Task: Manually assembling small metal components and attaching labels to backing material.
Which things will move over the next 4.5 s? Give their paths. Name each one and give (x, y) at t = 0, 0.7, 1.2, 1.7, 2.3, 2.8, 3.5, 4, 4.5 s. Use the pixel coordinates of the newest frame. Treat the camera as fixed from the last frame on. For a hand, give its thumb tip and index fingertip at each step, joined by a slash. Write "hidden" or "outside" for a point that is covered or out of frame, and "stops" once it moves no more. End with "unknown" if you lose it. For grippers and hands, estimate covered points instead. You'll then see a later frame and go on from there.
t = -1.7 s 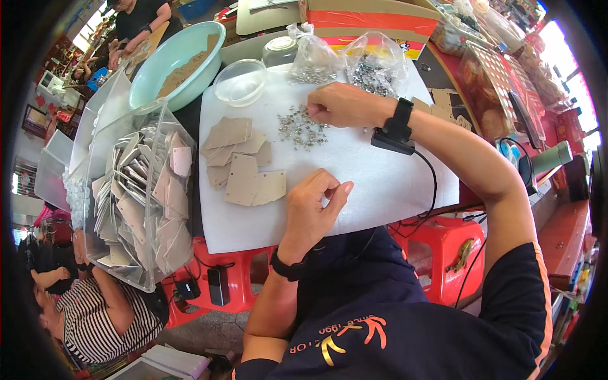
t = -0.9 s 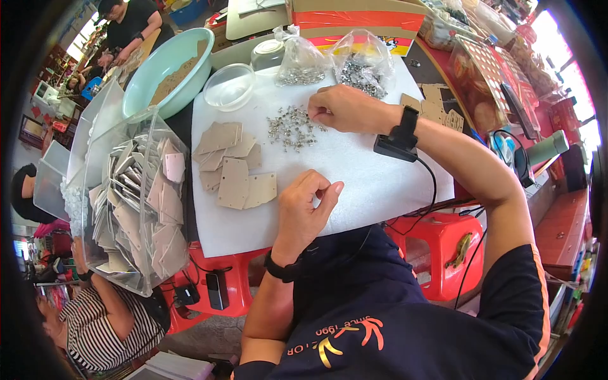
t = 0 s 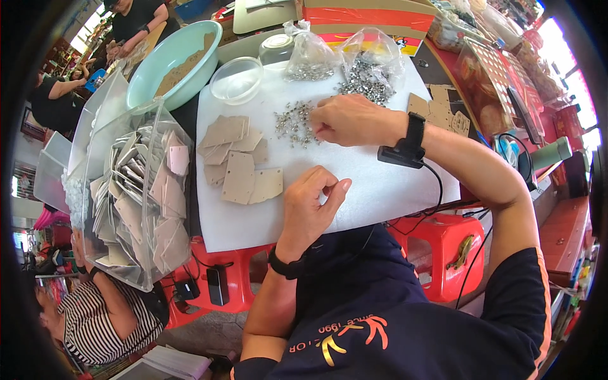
brown printed label: (440, 114) (440, 114) (440, 114) (440, 114) (440, 114) (440, 114) (454, 133) (473, 148) (486, 170)
left hand: (345, 182)/(333, 191) (347, 181)/(335, 191) (347, 184)/(332, 191) (346, 185)/(333, 194) (346, 184)/(332, 194) (341, 189)/(329, 194) (343, 187)/(329, 195) (339, 177)/(330, 185) (333, 173)/(326, 178)
right hand: (327, 133)/(327, 131) (300, 113)/(300, 111) (300, 128)/(301, 126) (366, 100)/(366, 99) (399, 111)/(401, 108) (435, 113)/(440, 104) (434, 135)/(438, 115) (437, 123)/(445, 134) (441, 121)/(436, 129)

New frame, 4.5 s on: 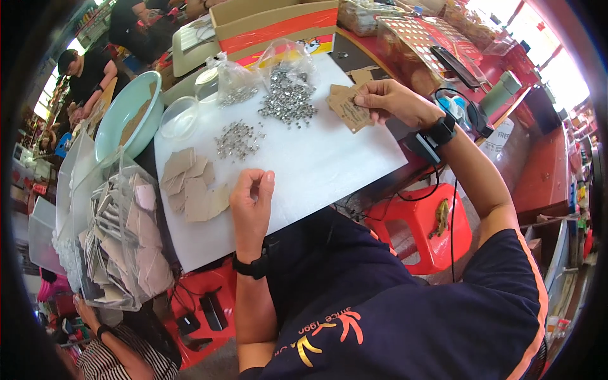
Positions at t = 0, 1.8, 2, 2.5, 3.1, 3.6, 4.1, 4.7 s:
brown printed label: (351, 109) (204, 256) (203, 248) (199, 232) (222, 214) (236, 222) (237, 204) (225, 190)
beige backing card with holes: (197, 199) (178, 189) (184, 180) (199, 181) (219, 164) (224, 170) (216, 188) (210, 186)
left hand: (272, 175)/(269, 182) (209, 255)/(209, 247) (203, 250)/(201, 240) (189, 234)/(185, 221) (199, 223)/(203, 203) (219, 231)/(216, 214) (226, 215)/(224, 199) (217, 198)/(188, 179)
right hand: (358, 99)/(358, 108) (194, 185)/(189, 178) (190, 173)/(194, 169) (216, 169)/(213, 170) (243, 157)/(237, 147) (254, 168)/(247, 160) (249, 188)/(240, 184) (246, 187)/(243, 188)

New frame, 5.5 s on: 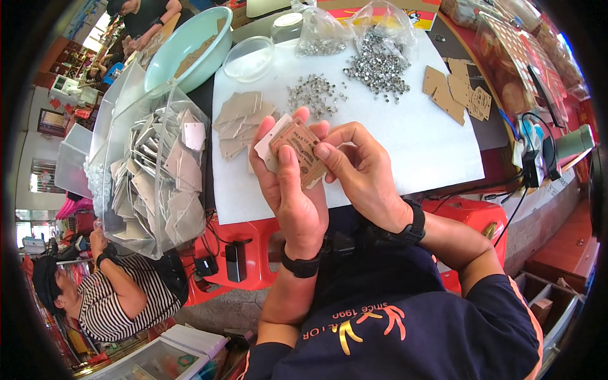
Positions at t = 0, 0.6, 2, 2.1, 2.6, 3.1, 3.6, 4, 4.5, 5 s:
brown printed label: (300, 152) (296, 152) (325, 136) (324, 136) (328, 141) (321, 146) (322, 150) stops
beige backing card with holes: (280, 142) (279, 146) (313, 140) (311, 140) (316, 141) (312, 144) (310, 150) (314, 151) stops
left hand: (284, 151)/(267, 116) (279, 151)/(271, 121) (313, 149)/(317, 130) (311, 148)/(316, 128) (309, 150)/(309, 129) (284, 146)/(299, 127) (290, 143)/(302, 139) (293, 142)/(303, 137) (299, 146)/(300, 139) (289, 147)/(295, 140)
right hand: (320, 150)/(325, 147) (313, 150)/(321, 146) (345, 115)/(340, 116) (344, 113)/(338, 117) (344, 119)/(341, 132) (344, 124)/(336, 141) (344, 129)/(339, 146) (351, 128)/(342, 151) (348, 133)/(333, 156) (347, 135)/(328, 156)

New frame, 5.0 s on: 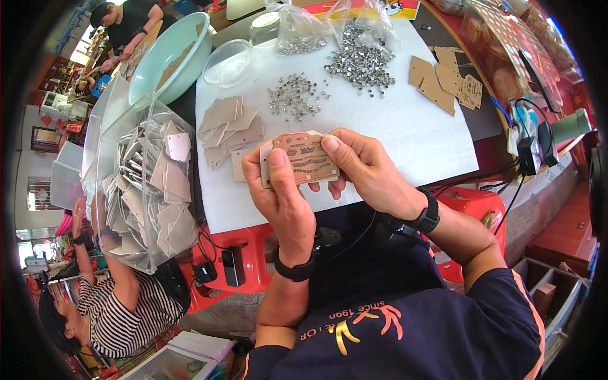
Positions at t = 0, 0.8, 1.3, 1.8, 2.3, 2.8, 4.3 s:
brown printed label: (305, 158) (311, 157) (316, 141) (316, 138) (313, 136) (314, 134) (318, 153)
beige backing card with holes: (294, 160) (299, 160) (305, 143) (304, 139) (301, 136) (302, 136) (299, 150)
left hand: (269, 154)/(275, 146) (278, 152)/(282, 145) (255, 156)/(275, 119) (290, 155)/(284, 127) (282, 146)/(298, 146) (284, 150)/(301, 147) (295, 151)/(295, 124)
right hand: (329, 137)/(311, 159) (334, 137)/(320, 160) (343, 124)/(325, 146) (348, 122)/(332, 149) (342, 130)/(328, 128) (348, 126)/(331, 126) (342, 147)/(330, 134)

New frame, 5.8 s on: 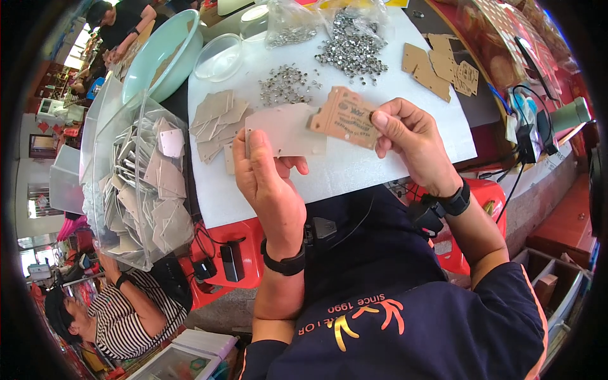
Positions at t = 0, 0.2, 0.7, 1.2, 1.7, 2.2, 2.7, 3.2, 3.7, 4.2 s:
brown printed label: (348, 118) (362, 100) (359, 101) (358, 101) (352, 110) (345, 96) (404, 62) (386, 71) (368, 77) (333, 124)
beige backing card with holes: (285, 131) (284, 129) (296, 131) (309, 150) (334, 158) (325, 129) (328, 111) (319, 113) (327, 136) (317, 115)
left hand: (256, 133)/(270, 127) (263, 133)/(263, 116) (282, 140)/(268, 123) (315, 167)/(310, 164) (335, 171)/(335, 169) (304, 151)/(292, 114) (307, 123)/(318, 108) (312, 133)/(309, 108) (297, 168)/(312, 140) (316, 144)/(309, 123)
right hand: (377, 118)/(372, 124) (392, 104)/(385, 110) (391, 104)/(384, 110) (389, 103)/(382, 110) (386, 107)/(375, 115) (381, 99)/(372, 107) (427, 75)/(420, 82) (419, 89)/(404, 75) (405, 96)/(391, 80) (348, 137)/(346, 117)

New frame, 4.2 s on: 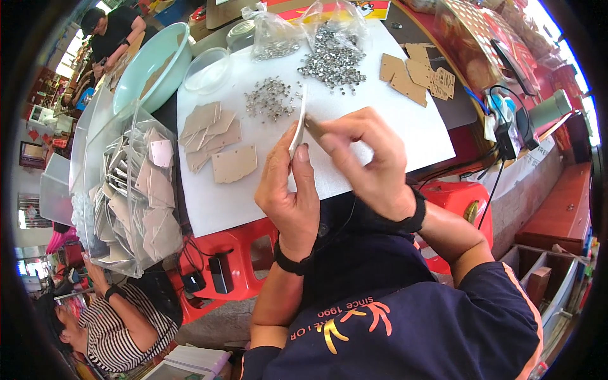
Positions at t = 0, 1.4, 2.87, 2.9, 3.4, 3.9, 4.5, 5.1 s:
brown printed label: (314, 130) (313, 137) (312, 134) (312, 132) (314, 125) (317, 118) (328, 116) (312, 116)
beige backing card with holes: (299, 123) (297, 139) (307, 132) (307, 131) (304, 129) (302, 127) stops
left hand: (299, 150)/(293, 131) (278, 147)/(301, 140) (298, 149)/(307, 149) (301, 150)/(309, 150) (285, 135)/(296, 124) (283, 130)/(299, 122) (284, 126)/(296, 109) (277, 126)/(284, 117)
right hand: (329, 143)/(326, 123) (326, 129)/(324, 113) (323, 105)/(320, 111) (324, 106)/(322, 113) (337, 100)/(328, 116) (341, 96)/(333, 115) (347, 94)/(328, 105) (334, 100)/(330, 107)

